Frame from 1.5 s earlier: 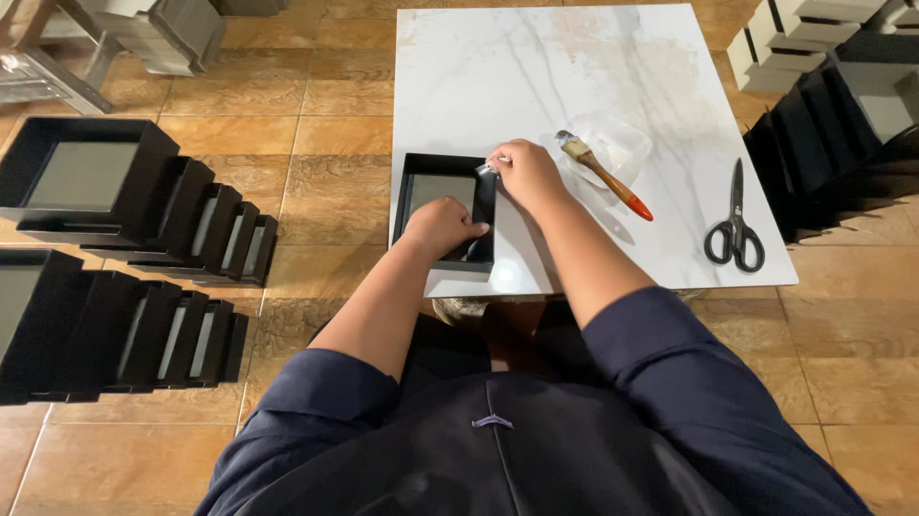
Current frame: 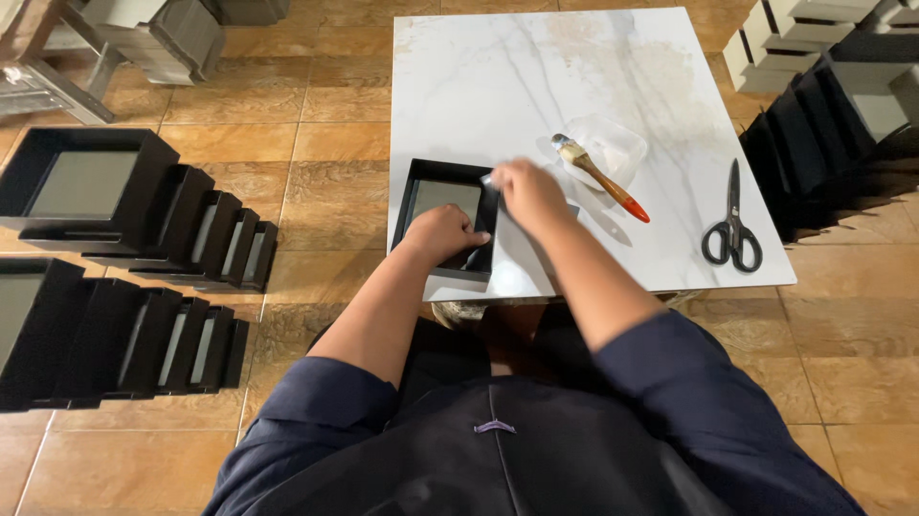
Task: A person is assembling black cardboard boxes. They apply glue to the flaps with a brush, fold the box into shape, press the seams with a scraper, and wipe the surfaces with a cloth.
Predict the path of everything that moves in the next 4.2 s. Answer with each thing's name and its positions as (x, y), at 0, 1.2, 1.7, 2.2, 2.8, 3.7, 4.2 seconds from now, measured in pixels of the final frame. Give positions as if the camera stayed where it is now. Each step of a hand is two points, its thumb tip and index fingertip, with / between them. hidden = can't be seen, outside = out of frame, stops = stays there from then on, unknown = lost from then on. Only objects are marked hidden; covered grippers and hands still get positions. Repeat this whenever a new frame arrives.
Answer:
small grey wiping cloth: (492, 179) (495, 195) (494, 182) (493, 265) (510, 173) stops
left hand: (487, 240)/(466, 248) (463, 239)/(464, 213) (462, 239)/(458, 218) (462, 240)/(457, 218) (462, 243)/(462, 215) (464, 242)/(467, 210) (464, 241)/(468, 210)
right hand: (505, 182)/(498, 185) (504, 202)/(490, 201) (501, 192)/(495, 194) (487, 273)/(486, 268) (518, 162)/(517, 163) (512, 166)/(509, 159) (504, 168)/(502, 163)

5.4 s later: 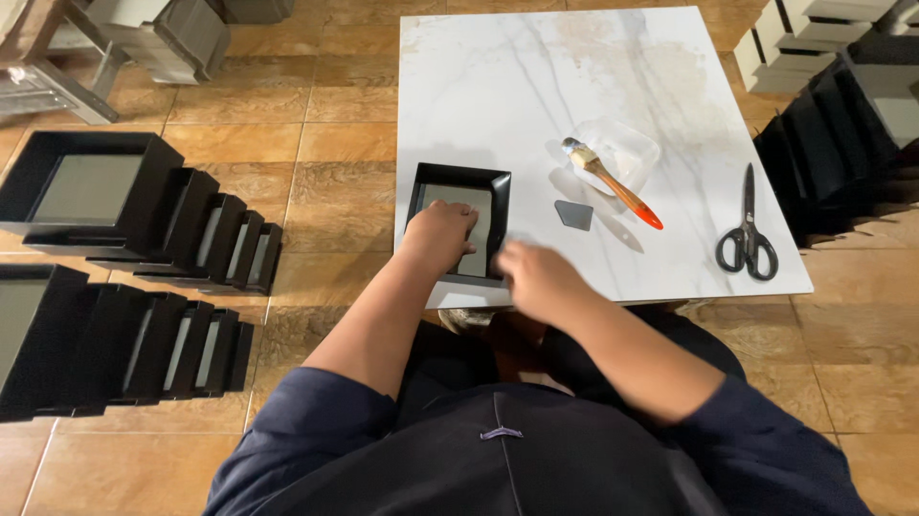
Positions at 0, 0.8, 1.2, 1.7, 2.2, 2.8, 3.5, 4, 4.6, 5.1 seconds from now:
small grey wiping cloth: (505, 259) (503, 254) (501, 187) (503, 187) (500, 264) (500, 233) (501, 203) (501, 192) (510, 269) (536, 275)
left hand: (471, 247)/(474, 216) (469, 247)/(471, 217) (470, 246)/(469, 221) (467, 247)/(472, 219) (470, 249)/(473, 219) (470, 248)/(473, 219) (470, 246)/(473, 216) (470, 248)/(473, 217) (469, 244)/(468, 220) (505, 271)/(503, 268)
right hand: (521, 277)/(517, 281) (521, 264)/(509, 273) (507, 200)/(499, 207) (505, 211)/(509, 217) (517, 283)/(508, 291) (516, 236)/(506, 242) (509, 210)/(496, 209) (507, 194)/(500, 198) (507, 282)/(501, 279) (566, 248)/(556, 251)

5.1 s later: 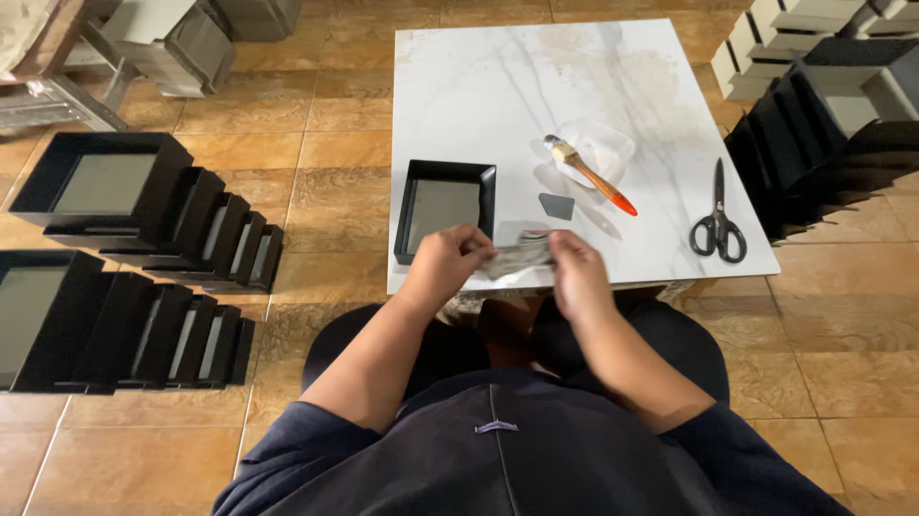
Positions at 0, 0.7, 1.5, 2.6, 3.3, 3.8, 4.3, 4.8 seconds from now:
shallow black cardboard box: (445, 212) (440, 195) (474, 180) stops
small grey wiping cloth: (518, 255) (563, 260) (476, 258) (479, 247) (480, 239) (478, 241) stops
left hand: (490, 251)/(488, 248) (392, 202)/(380, 193) (463, 248)/(419, 191) stops
right hand: (547, 231)/(538, 234) (553, 261)/(565, 258) (477, 255)/(477, 250) (486, 254)/(483, 255) (497, 236)/(498, 234) (498, 241)/(496, 240) (488, 248)/(487, 249) (488, 220)/(488, 243)

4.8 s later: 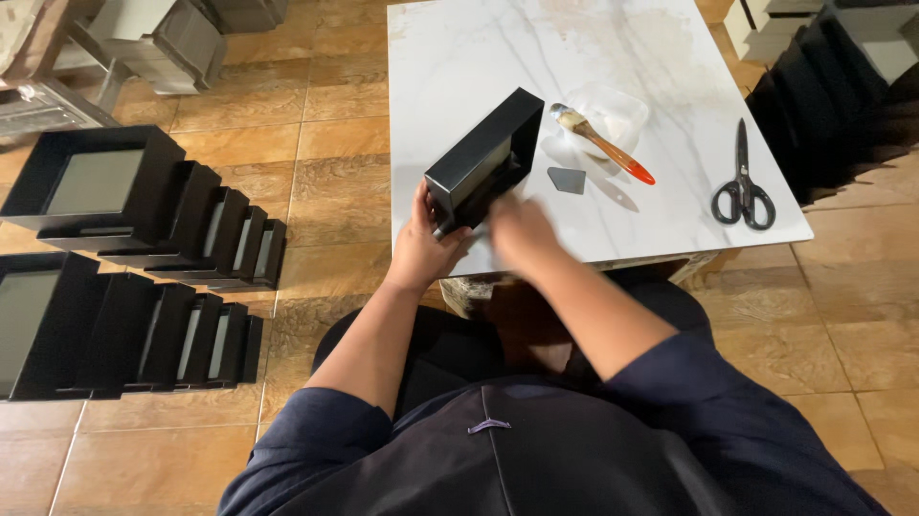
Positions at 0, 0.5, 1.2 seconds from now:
right hand: (498, 202)/(498, 227) (505, 215)/(509, 209) (481, 237)/(493, 232)

